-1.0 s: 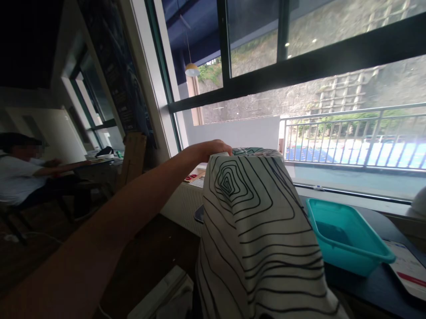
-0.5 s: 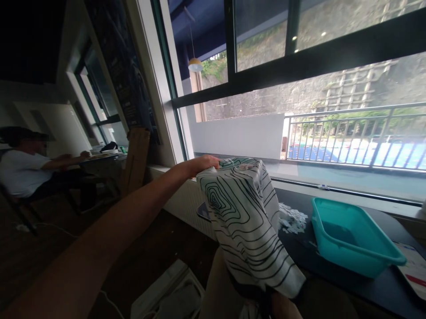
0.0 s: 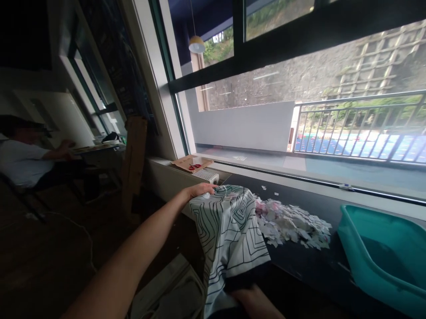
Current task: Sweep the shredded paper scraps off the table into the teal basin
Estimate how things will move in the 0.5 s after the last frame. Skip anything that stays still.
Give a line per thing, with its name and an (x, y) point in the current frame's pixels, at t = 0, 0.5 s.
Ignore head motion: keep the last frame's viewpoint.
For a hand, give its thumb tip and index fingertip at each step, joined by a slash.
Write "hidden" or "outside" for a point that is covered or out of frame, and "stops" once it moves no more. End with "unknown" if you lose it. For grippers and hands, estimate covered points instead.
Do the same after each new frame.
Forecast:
right hand: (229, 299)/(225, 289) (225, 275)/(220, 279)

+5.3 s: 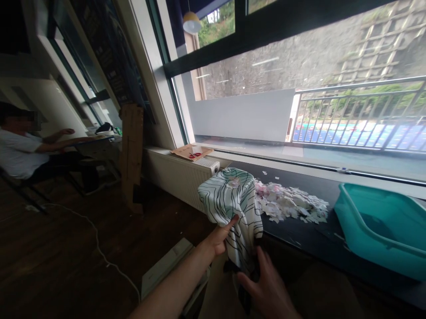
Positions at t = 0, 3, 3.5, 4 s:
left hand: (240, 217)/(244, 224) (237, 249)/(238, 252) (241, 256)/(240, 259) (239, 253)/(237, 250)
right hand: (242, 270)/(253, 246) (241, 254)/(240, 254) (238, 260)/(237, 256) (243, 267)/(243, 279)

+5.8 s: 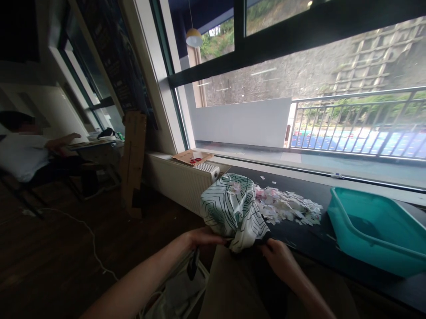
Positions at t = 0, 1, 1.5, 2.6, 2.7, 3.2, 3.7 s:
basin wrapped in white line-patterned cloth: (232, 206) (232, 202) (231, 202) (219, 209) (209, 233) (234, 273) (234, 273)
left hand: (223, 242)/(222, 236) (210, 207)/(211, 206) (213, 213)/(214, 211) (197, 203)/(203, 200) (182, 237)/(192, 221) (213, 286)/(212, 250) (252, 305)/(250, 267)
right hand: (261, 245)/(261, 255) (269, 238)/(269, 230) unknown

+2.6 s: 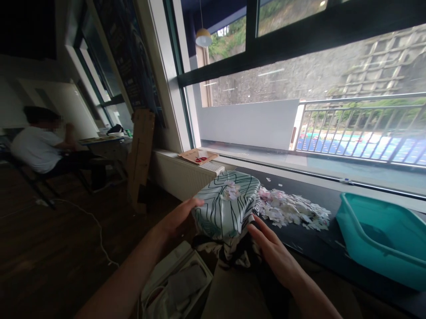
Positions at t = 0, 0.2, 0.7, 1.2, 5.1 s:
basin wrapped in white line-patterned cloth: (226, 209) (217, 232) (239, 273) (238, 273) (252, 285)
teal plastic basin: (385, 237) (385, 237) (385, 237) (385, 237) (318, 316)
left hand: (204, 202)/(210, 199) (191, 235)/(200, 219) (218, 285)/(217, 248) (256, 306)/(254, 268) (244, 260)/(250, 272)
right hand: (249, 225)/(246, 214) (245, 252)/(242, 235) (260, 275)/(253, 269) (258, 285)/(252, 277) outside

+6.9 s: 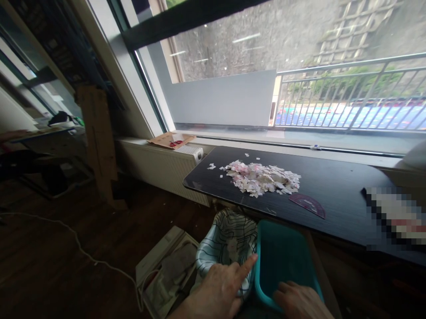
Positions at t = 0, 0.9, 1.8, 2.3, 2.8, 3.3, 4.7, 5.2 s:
basin wrapped in white line-patterned cloth: (227, 249) (223, 246) hidden hidden (217, 234) (185, 231) hidden hidden
teal plastic basin: (288, 266) (275, 265) hidden hidden (271, 250) (233, 237) hidden hidden
translucent purple protractor: (308, 206) (305, 198) (292, 198) (277, 189) (269, 185) (238, 191) (278, 190) (276, 194)
left hand: (237, 301)/(254, 257) (247, 289)/(245, 291) unknown
right hand: (294, 305)/(280, 309) (309, 197)/(311, 190) (300, 198)/(295, 197) (281, 192)/(274, 188) (272, 187)/(265, 184) (244, 190)/(240, 190) (283, 192)/(278, 191) (283, 197)/(277, 194)

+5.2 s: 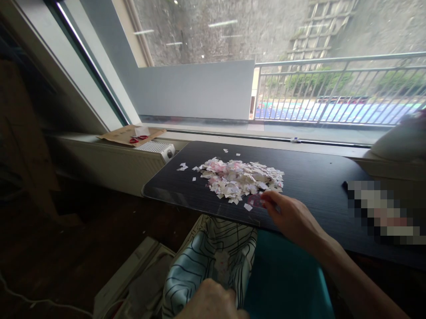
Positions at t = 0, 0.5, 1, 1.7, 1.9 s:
basin wrapped in white line-patterned cloth: hidden (217, 261) (219, 259) (204, 254) (201, 254)
teal plastic basin: hidden (290, 280) (294, 282) (275, 277) (270, 278)
translucent purple protractor: (259, 200) (260, 205) (252, 212) (265, 199) (263, 200)
right hand: (268, 203)/(261, 200) (270, 208)/(262, 205) (263, 214)/(255, 212) (273, 199)/(266, 196) (276, 202)/(269, 199)

